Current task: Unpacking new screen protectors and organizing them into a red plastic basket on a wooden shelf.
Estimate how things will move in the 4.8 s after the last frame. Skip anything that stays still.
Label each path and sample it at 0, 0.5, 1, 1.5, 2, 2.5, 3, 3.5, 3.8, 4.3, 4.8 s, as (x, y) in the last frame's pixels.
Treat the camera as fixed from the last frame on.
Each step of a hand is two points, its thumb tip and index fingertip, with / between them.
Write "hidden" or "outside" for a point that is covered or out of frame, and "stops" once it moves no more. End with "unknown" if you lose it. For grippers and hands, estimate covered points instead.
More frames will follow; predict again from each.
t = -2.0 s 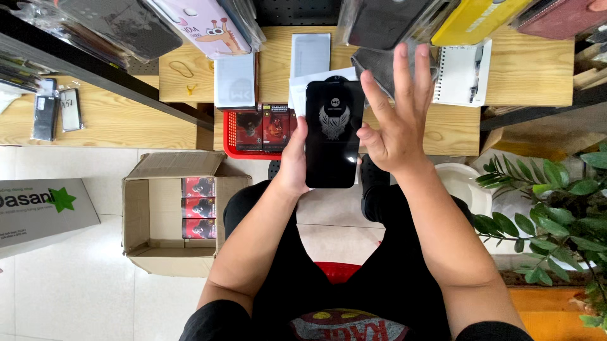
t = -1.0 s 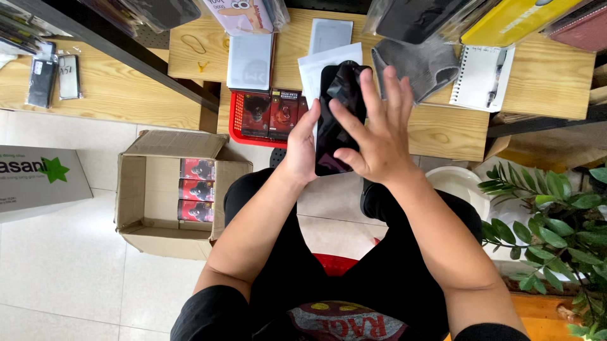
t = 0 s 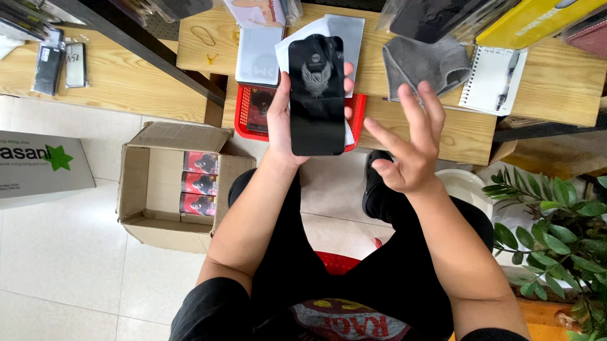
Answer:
black glass screen protector with wing logo: (317, 96) (361, 123) (325, 94) (310, 86) (310, 85) (318, 89) (335, 97) (376, 125) (386, 132) (388, 122) (420, 124)
white paper sleeve: (284, 55) (332, 76) (288, 58) (269, 56) (268, 57) (279, 65) (306, 79) (358, 105) (374, 125) (369, 118) (324, 90)
left hand: (286, 72)/(337, 57) (333, 97)/(383, 102) (297, 71)/(340, 74) (280, 65)/(322, 48) (278, 65)/(321, 51) (287, 69)/(327, 58) (321, 84)/(337, 73) (380, 150)/(374, 82) (390, 178)/(372, 82) (392, 168)/(363, 75) (340, 102)/(319, 67)
right hand: (381, 167)/(364, 123) (407, 124)/(401, 71) (371, 162)/(350, 113) (352, 192)/(336, 142) (354, 175)/(343, 133) (345, 184)/(335, 144) (348, 199)/(331, 156) (402, 176)/(362, 132) (441, 153)/(400, 109) (397, 147)/(398, 78) (483, 93)/(427, 53)

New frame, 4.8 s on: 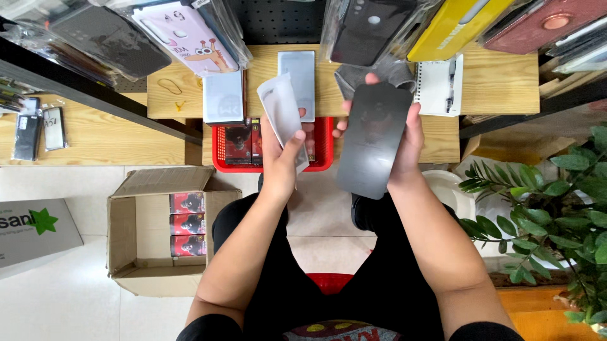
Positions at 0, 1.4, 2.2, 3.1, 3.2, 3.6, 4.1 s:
black glass screen protector with wing logo: (374, 139) (355, 135) (326, 136) (359, 173) (357, 172) (362, 161) (372, 154)
white paper sleeve: (284, 121) (292, 123) (301, 134) (330, 164) (330, 158) (329, 165) (325, 148)
left hand: (298, 131)/(276, 102) (308, 148)/(290, 105) (308, 139)/(334, 125) (336, 147)/(385, 168) (331, 157)/(378, 165) (330, 151)/(377, 161) (315, 137)/(333, 133)
right hand: (419, 105)/(367, 77) (393, 104)/(347, 82) (366, 112)/(357, 86) (423, 114)/(373, 85) (428, 115)/(372, 81) (412, 131)/(362, 91) (407, 125)/(368, 87)

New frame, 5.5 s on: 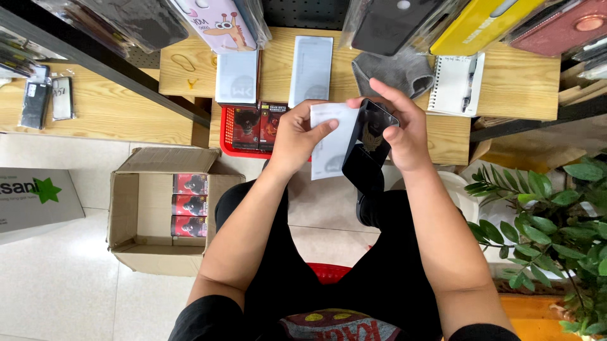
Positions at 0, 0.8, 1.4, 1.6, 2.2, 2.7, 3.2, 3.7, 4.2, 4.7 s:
black glass screen protector with wing logo: (369, 147) (376, 151) (405, 136) (434, 125) (429, 126) (409, 127) (363, 116) hidden hidden hidden
white paper sleeve: (333, 140) (333, 147) (337, 144) (347, 157) (366, 182) (376, 183) (348, 157) (321, 132) (314, 126) (304, 126)
left hand: (338, 124)/(334, 108) (347, 138)/(342, 121) (336, 123)/(339, 129) (348, 142)/(349, 147) (371, 168)/(373, 173) (372, 161)/(378, 164) (348, 127)/(351, 136) (308, 98)/(314, 93) (312, 109)/(301, 89) (298, 102)/(285, 85)
right hand: (387, 135)/(370, 82) (385, 141)/(363, 91) (454, 108)/(407, 72) (514, 95)/(454, 53) (501, 91)/(436, 58) (471, 98)/(416, 74) (398, 108)/(367, 102) (331, 151)/(328, 136) (326, 144)/(322, 146) (321, 152)/(320, 152)

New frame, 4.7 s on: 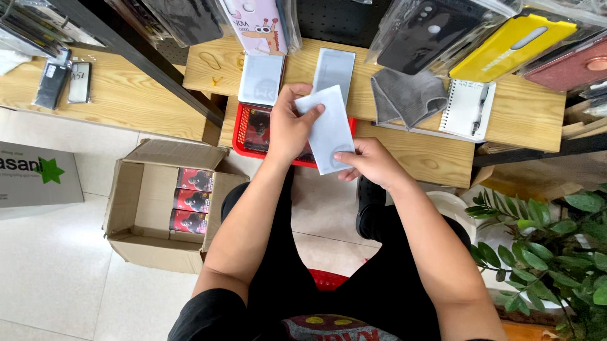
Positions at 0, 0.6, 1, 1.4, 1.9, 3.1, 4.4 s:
white paper sleeve: (326, 130) (279, 72) (272, 65) (267, 65) (264, 78) stops
white paper sleeve: (334, 73) (334, 73) (334, 73) (334, 73) (334, 80) (336, 119) (324, 124)
left hand: (320, 107)/(309, 90) (295, 103)/(277, 77) (280, 80)/(258, 58) (287, 84)/(265, 59) (327, 100)/(308, 76) (318, 114)/(309, 93) (291, 92)/(357, 110)
right hand: (336, 157)/(334, 157) (321, 159)/(322, 142) (328, 157)/(329, 142) (330, 160)/(330, 145) (333, 162)/(333, 148) (334, 148)/(331, 143) (327, 164)/(327, 163)

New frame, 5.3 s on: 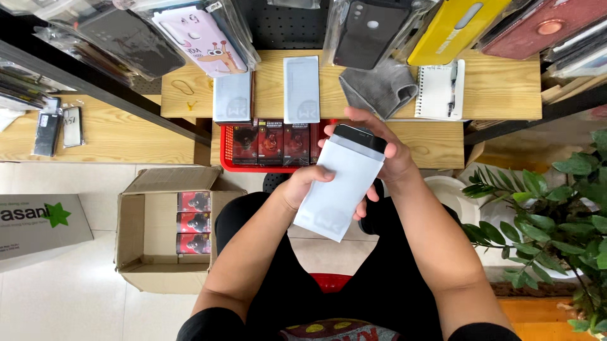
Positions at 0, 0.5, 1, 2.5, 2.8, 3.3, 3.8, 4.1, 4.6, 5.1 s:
white paper sleeve: (339, 188) (340, 191) (339, 192) (321, 209) (318, 208) (318, 206) (318, 203) (299, 189) (305, 196) (284, 193)
black glass screen protector with wing logo: (360, 137) (362, 133) (360, 137) (327, 159) (324, 160) (325, 158) (325, 155) (291, 136) (308, 146) (291, 138)
left hand: (331, 171)/(375, 191) (328, 184)/(375, 195) (326, 187)/(379, 191) (295, 126)/(356, 140) (292, 129)/(352, 143) (293, 129)/(348, 142) (298, 129)/(335, 130) (262, 112)/(308, 109) (281, 123)/(324, 123) (256, 106)/(309, 109)
right hand: (393, 154)/(345, 111) (399, 151)/(352, 106) (396, 149)/(351, 111) (381, 109)/(362, 93) (372, 109)/(374, 99) (352, 149)/(357, 108) (330, 169)/(321, 124) (303, 200)/(285, 167) (330, 164)/(323, 117) (288, 216)/(271, 180)

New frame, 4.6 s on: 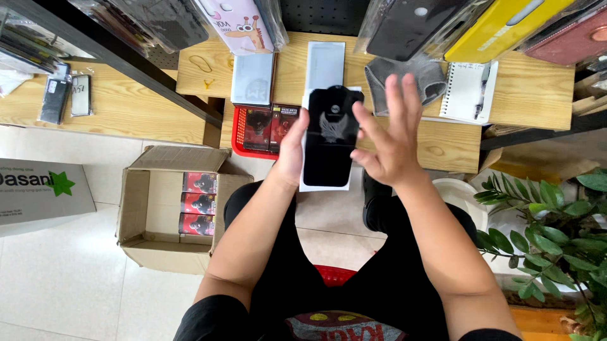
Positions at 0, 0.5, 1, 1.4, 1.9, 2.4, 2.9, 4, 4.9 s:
white paper sleeve: (323, 188) (302, 183) (287, 179) (308, 180) (315, 188) (319, 189) (331, 201) (334, 197) (322, 183)
black glass screen protector with wing logo: (332, 136) (314, 126) (301, 122) (307, 123) (328, 137) (332, 135) (346, 154) (341, 146) (318, 127)
left hand: (306, 110)/(350, 114) (282, 89)/(337, 97) (266, 91)/(327, 90) (268, 93)/(329, 96) (302, 104)/(352, 112) (305, 103)/(356, 112) (330, 124)/(368, 127) (314, 117)/(363, 118) (299, 99)/(330, 102)
right hand: (354, 157)/(353, 107) (304, 206)/(290, 168) (308, 215)/(291, 183) (332, 180)/(322, 139) (340, 177)/(321, 137) (327, 204)/(309, 162) (354, 170)/(337, 122) (378, 147)/(371, 99) (359, 163)/(340, 116)

